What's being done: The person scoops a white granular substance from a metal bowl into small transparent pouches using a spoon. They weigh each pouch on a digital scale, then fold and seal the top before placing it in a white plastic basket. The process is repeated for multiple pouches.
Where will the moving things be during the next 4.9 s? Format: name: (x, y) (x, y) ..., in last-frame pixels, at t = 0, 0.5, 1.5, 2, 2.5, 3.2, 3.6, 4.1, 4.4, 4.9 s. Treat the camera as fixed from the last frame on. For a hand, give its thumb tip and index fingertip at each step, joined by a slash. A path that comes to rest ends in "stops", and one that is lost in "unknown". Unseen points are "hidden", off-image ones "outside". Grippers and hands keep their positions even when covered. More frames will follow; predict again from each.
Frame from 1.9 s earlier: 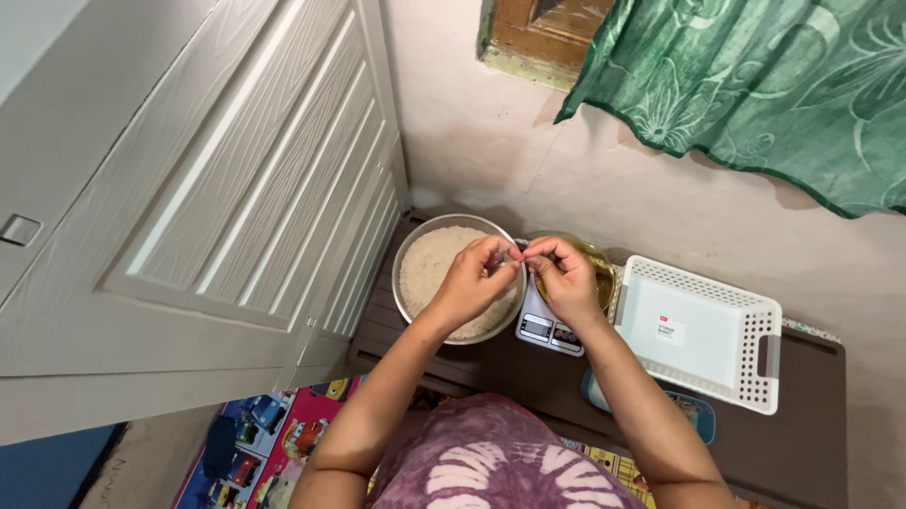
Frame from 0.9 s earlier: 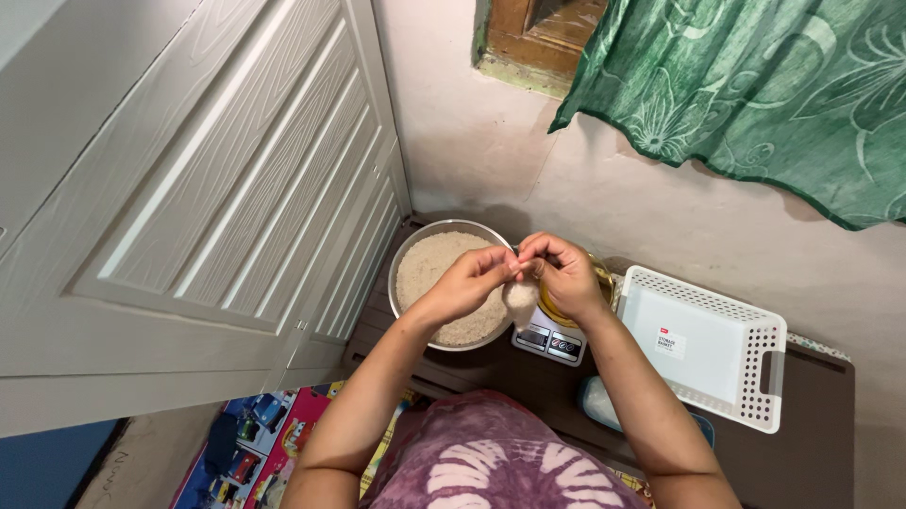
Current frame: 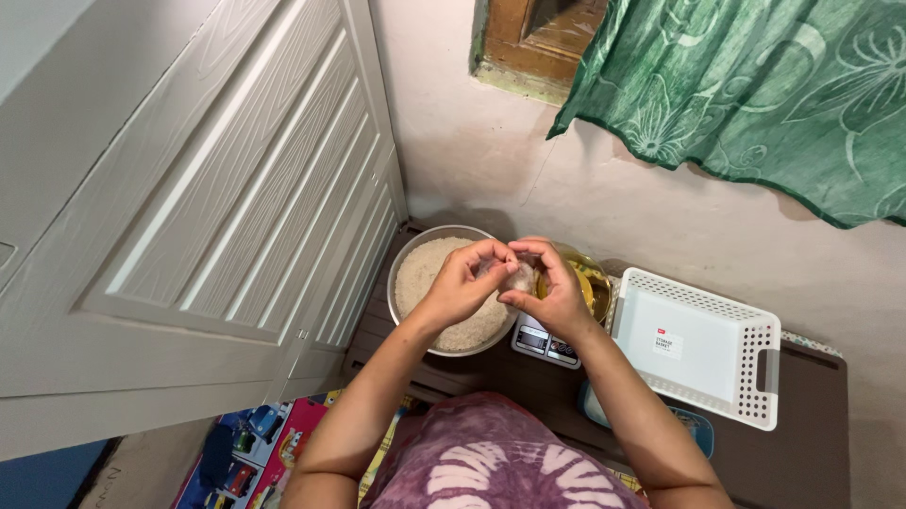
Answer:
small clear pouch filled with white grains: (520, 279) (521, 280) (514, 273) (511, 270) (497, 281) (535, 276) (557, 281) (593, 296) (613, 298) (611, 309)
left hand: (512, 267)/(514, 269) (503, 262)/(497, 258) (505, 269)/(500, 265) (507, 301)/(506, 290) (499, 256)/(491, 258) (526, 296)/(532, 260) (552, 295)/(554, 273) (592, 304)/(589, 291) (614, 295)/(609, 290) (600, 276)/(612, 280)
right hand: (507, 293)/(516, 251) (500, 292)/(508, 252) (538, 250)/(530, 258) (524, 238)/(521, 247) (490, 295)/(491, 259) (539, 279)/(539, 259) (563, 287)/(561, 267) (600, 303)/(598, 283) (627, 306)/(621, 291) (630, 312)/(614, 302)

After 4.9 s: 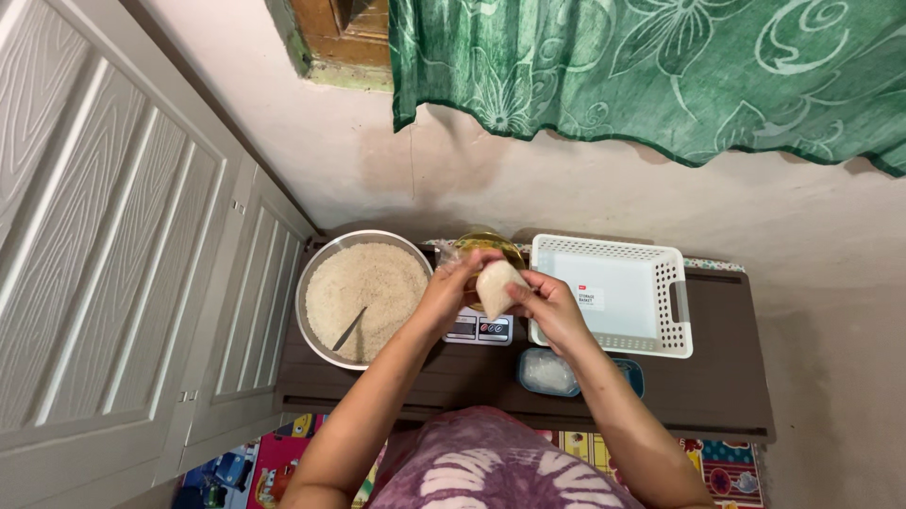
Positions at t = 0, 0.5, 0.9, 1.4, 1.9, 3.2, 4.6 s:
small clear pouch filled with white grains: (498, 286) (487, 299) (480, 292) (477, 298) (495, 279) (557, 255) (552, 259)
left hand: (477, 258)/(496, 256) (505, 315)/(503, 297) (494, 311)/(496, 289) (486, 319)/(484, 266) (500, 303)/(497, 270) (520, 290)/(510, 266) (546, 300)/(544, 280)
right hand: (514, 285)/(502, 277) (493, 289)/(496, 265) (516, 247)/(514, 230) (488, 285)/(480, 276) (504, 287)/(510, 250) (558, 258)/(561, 256) (572, 351)/(578, 346)

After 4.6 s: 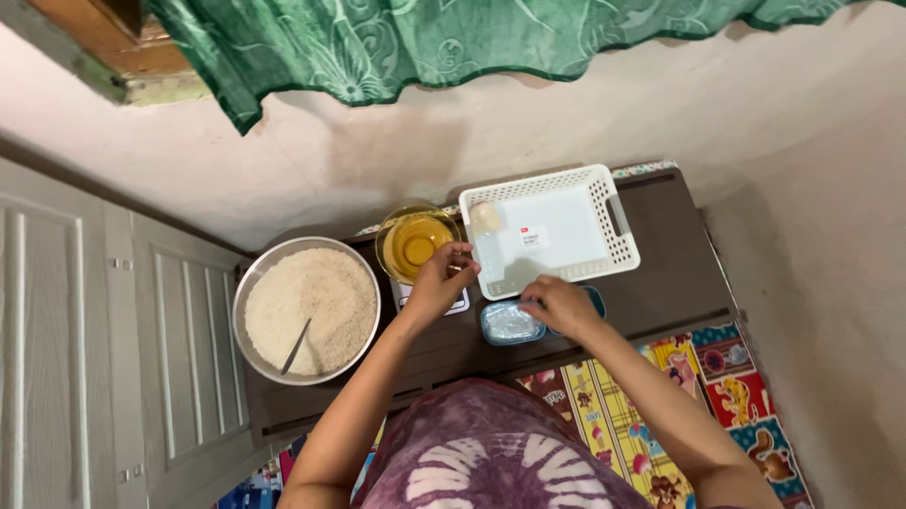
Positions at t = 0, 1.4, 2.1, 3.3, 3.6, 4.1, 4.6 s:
small clear plastic pouch: (512, 321) (508, 321) (475, 290) (335, 291) (316, 279) (281, 326) (287, 333)
left hand: (475, 269)/(470, 248) (489, 326)/(489, 290) (443, 290)/(442, 286) (289, 300)/(310, 303) (274, 314)/(289, 314) (275, 310)/(287, 313) (259, 318)/(264, 336)
right hand: (523, 308)/(527, 301) (512, 312)/(511, 309) (504, 275)/(507, 277) (376, 274)/(369, 263) (370, 268)/(364, 257) (278, 340)/(279, 320) (300, 324)/(295, 315)

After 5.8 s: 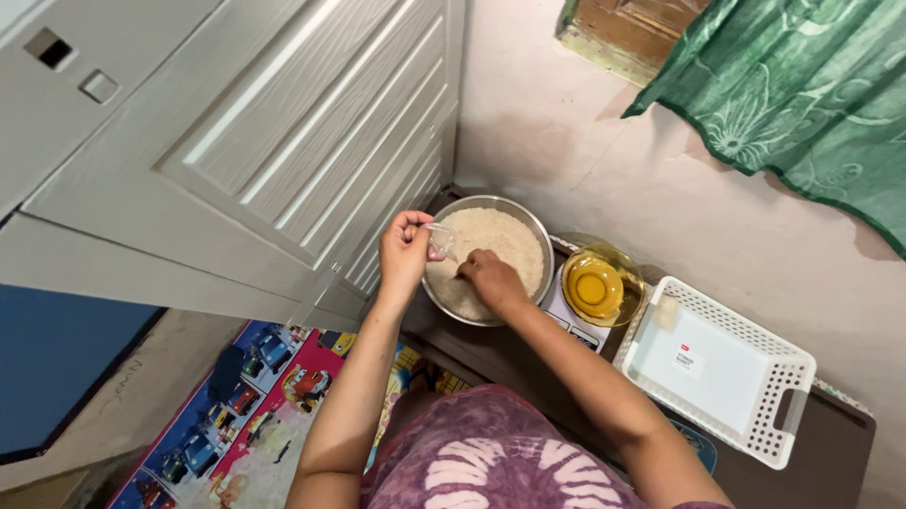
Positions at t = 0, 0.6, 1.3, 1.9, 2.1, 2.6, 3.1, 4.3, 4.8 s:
small clear plastic pouch: (440, 242) (446, 259) (453, 250) (481, 248) (471, 246) (459, 242) (461, 241) (463, 249) (459, 242)
metal spoon: (462, 274) (529, 244) (534, 251) (509, 238) (518, 227) (531, 247) (538, 240) (531, 250) (538, 244)
left hand: (427, 226)/(429, 220) (446, 241)/(441, 245) (448, 233)/(450, 235) (476, 226)/(480, 228) (465, 225)/(468, 227) (451, 223)/(454, 227) (453, 222)/(460, 222) (459, 227)/(461, 231) (455, 221)/(459, 224)
right hand: (463, 274)/(460, 271) (533, 240)/(529, 237) (558, 240)/(545, 242) (514, 243)/(509, 240) (532, 233)/(523, 233) (539, 239)/(529, 244) (564, 229)/(550, 233) (536, 245)/(529, 248) (563, 234)/(549, 238)

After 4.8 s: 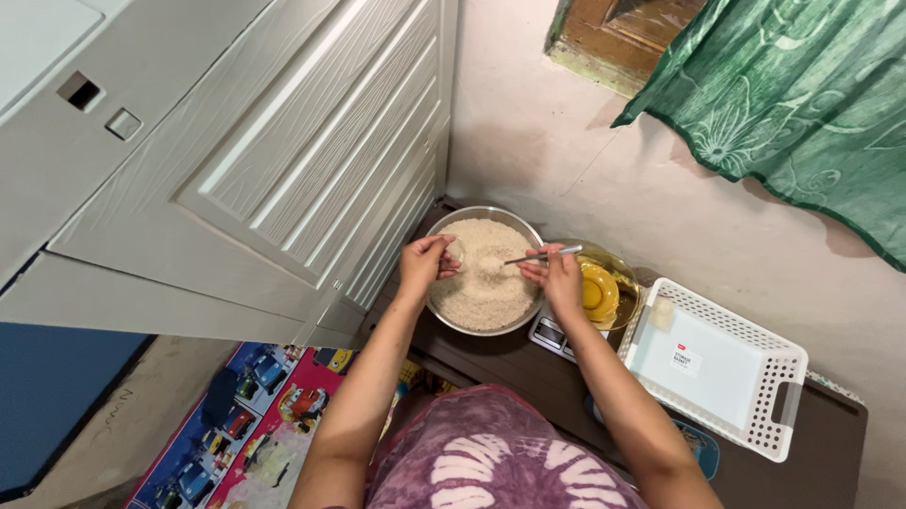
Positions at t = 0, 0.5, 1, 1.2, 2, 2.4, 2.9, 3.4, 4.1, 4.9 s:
metal spoon: (531, 257) (496, 246) (520, 255) (523, 262) (526, 233) (519, 235) (524, 262) (532, 238) (510, 250) (527, 239)
right hand: (555, 247)/(542, 251) (511, 245)/(503, 246) (523, 250)/(518, 254) (531, 253)/(523, 259) (551, 222)/(536, 227) (525, 242)/(517, 241) (541, 252)/(532, 257) (562, 228)/(546, 233) (512, 247)/(508, 246) (558, 226)/(541, 233)

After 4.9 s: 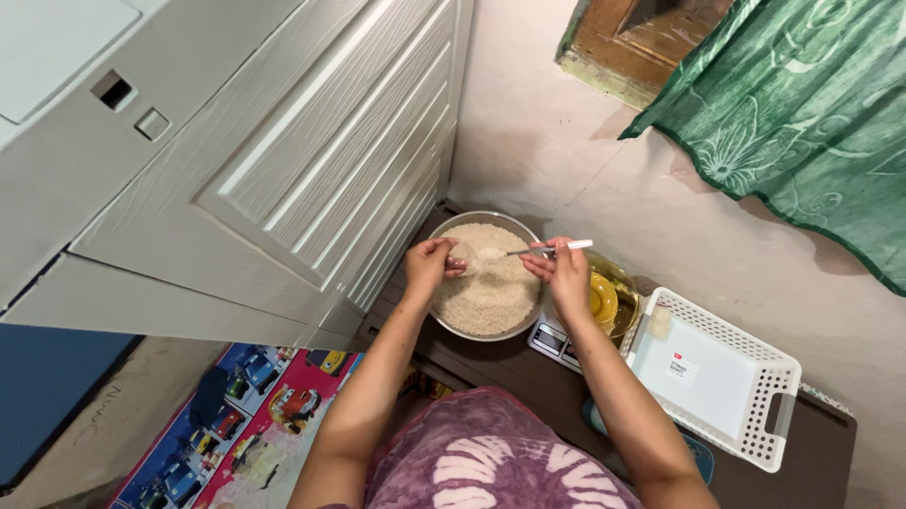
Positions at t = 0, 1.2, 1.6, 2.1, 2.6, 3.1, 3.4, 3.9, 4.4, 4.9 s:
metal spoon: (534, 250) (530, 270) (518, 247) (522, 250) (528, 274) (531, 249) (495, 259) (539, 247) (530, 261) (534, 274)
left hand: (450, 242)/(455, 243) (447, 242)/(451, 245) (452, 240)/(458, 243) (451, 241)/(457, 243) (451, 244)/(456, 247) (454, 245)/(459, 246) (457, 243)/(463, 245) (467, 237)/(475, 240) (452, 226)/(456, 230) (452, 242)/(457, 246)
right hand: (565, 239)/(547, 245) (552, 260)/(539, 265) (547, 236)/(530, 242) (525, 255)/(520, 255) (548, 264)/(537, 268) (562, 238)/(546, 244) (503, 266)/(497, 263) (558, 251)/(547, 251) (533, 255)/(527, 259) (557, 263)/(545, 268)

